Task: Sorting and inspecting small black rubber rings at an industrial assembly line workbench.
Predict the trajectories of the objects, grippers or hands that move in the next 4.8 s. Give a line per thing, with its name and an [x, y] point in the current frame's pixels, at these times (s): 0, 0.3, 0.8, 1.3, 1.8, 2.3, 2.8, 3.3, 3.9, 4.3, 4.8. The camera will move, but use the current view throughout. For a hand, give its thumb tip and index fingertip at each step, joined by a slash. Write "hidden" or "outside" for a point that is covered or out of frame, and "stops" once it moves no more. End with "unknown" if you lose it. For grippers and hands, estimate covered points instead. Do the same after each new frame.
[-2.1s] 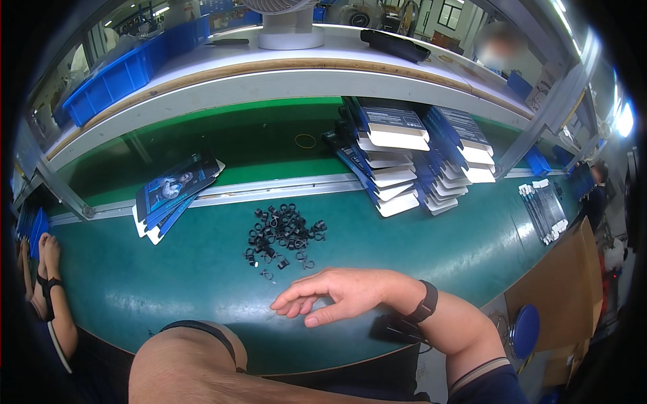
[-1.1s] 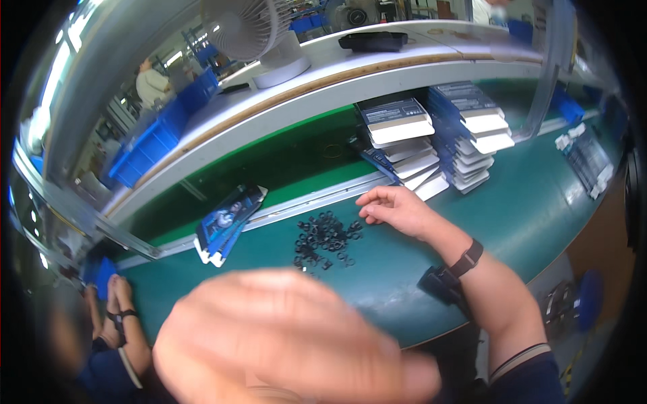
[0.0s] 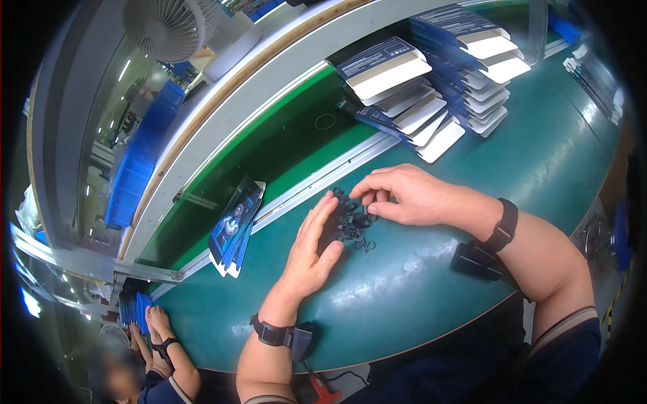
pile of small black rings: [350, 221] [358, 239] stops
small black ring clip: hidden hidden hidden hidden hidden hidden hidden [370, 222] [354, 225] stops
left hand: [343, 241]/[334, 199] [335, 228]/[326, 195] [318, 220]/[329, 195] [310, 226]/[323, 192] [355, 242]/[357, 215] [357, 241]/[357, 228] [351, 234]/[346, 227] [346, 230]/[342, 217] [349, 235]/[342, 220] [355, 237]/[343, 222] [356, 238]/[343, 223]
right hand: [374, 208]/[360, 196] [370, 197]/[352, 183] [376, 183]/[360, 171] [381, 193]/[358, 179] [384, 215]/[369, 204] [382, 224]/[370, 213] [381, 225]/[371, 216] [381, 220]/[379, 215] [367, 227]/[364, 220] [364, 225]/[358, 214] [367, 230]/[362, 222]

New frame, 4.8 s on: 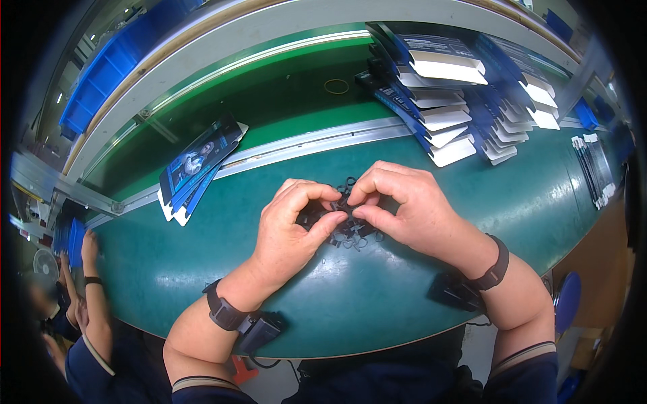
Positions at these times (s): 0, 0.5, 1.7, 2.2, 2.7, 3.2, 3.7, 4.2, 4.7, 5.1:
small black ring clip: [345, 206] [346, 208] [345, 204] [344, 205] [343, 208] [341, 209] [341, 212] [345, 222] [341, 216] [342, 207]
left hand: [342, 217]/[335, 196] [343, 220]/[338, 199] [339, 214]/[336, 200] [337, 213]/[334, 199] [335, 215]/[336, 196] [330, 213]/[332, 201] [328, 213]/[327, 207] [335, 222]/[335, 215] [331, 218]/[329, 213] [341, 221]/[330, 206]
right hand: [361, 212]/[361, 201] [362, 212]/[359, 202] [361, 206]/[357, 197] [361, 208]/[355, 199] [359, 208]/[348, 201] [354, 214]/[347, 204] [353, 218]/[343, 198] [350, 237]/[355, 213] [350, 226]/[347, 202] [354, 209]/[341, 202]

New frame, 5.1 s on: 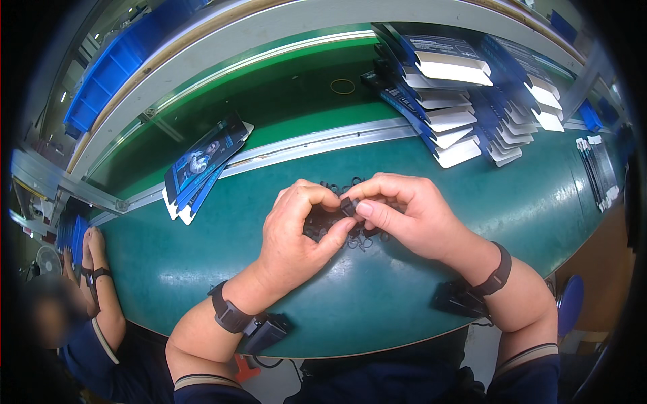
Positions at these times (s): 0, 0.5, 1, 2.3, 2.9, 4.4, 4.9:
left hand: [346, 221]/[336, 206] [347, 222]/[345, 194] [346, 221]/[342, 201] [343, 216]/[340, 196] [348, 220]/[347, 200] [347, 226]/[348, 205] [356, 229]/[344, 207]
right hand: [360, 209]/[347, 202] [359, 215]/[352, 218] [361, 206]/[355, 209] [364, 206]/[362, 197] [360, 216]/[361, 207] [356, 222]/[365, 212] [359, 221]/[359, 211]

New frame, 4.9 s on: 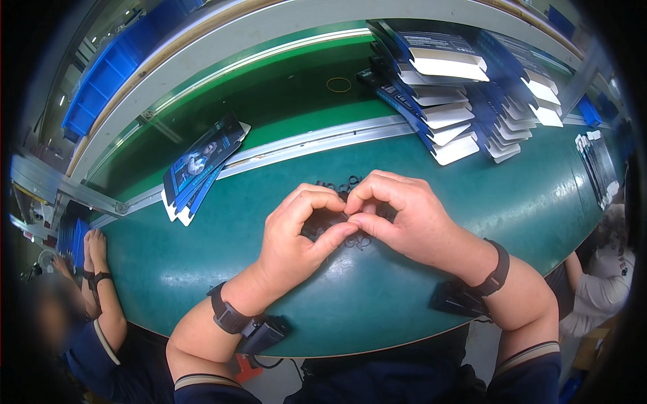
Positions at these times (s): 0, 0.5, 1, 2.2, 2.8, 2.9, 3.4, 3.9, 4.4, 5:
left hand: [353, 228]/[341, 206] [340, 214]/[338, 200] [331, 209]/[340, 196] [328, 206]/[338, 189] [327, 206]/[329, 176] [329, 208]/[329, 177] [360, 251]/[352, 183] [343, 225]/[357, 186] [357, 246]/[348, 185] [358, 255]/[368, 194]
right hand: [356, 220]/[356, 210] [354, 223]/[351, 208] [355, 221]/[346, 208] [359, 214]/[349, 198] [367, 195]/[359, 175] [367, 194]/[360, 172] [360, 216]/[340, 179] [370, 192]/[353, 149] [382, 206]/[362, 171] [358, 230]/[330, 182]

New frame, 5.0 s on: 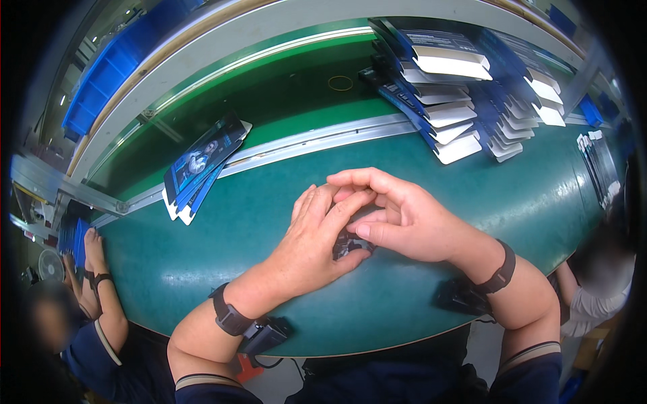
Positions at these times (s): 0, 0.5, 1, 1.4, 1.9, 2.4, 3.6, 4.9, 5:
pile of small black rings: [351, 231] [358, 230] [355, 222] [352, 234] [345, 229] [351, 226] [467, 278] stops
left hand: [360, 254]/[371, 193] [347, 228]/[368, 198] [361, 248]/[354, 187] [360, 252]/[364, 202] [350, 228]/[368, 202] [348, 218]/[350, 200] [318, 211]/[330, 195] [319, 209]/[325, 202] [314, 208]/[318, 199]
right hand: [361, 229]/[333, 181] [369, 210]/[345, 166] [376, 203]/[361, 165] [358, 230]/[336, 179] [362, 221]/[338, 166] [356, 225]/[335, 187] [334, 213]/[326, 195] [332, 204]/[327, 193] [332, 204]/[328, 195]

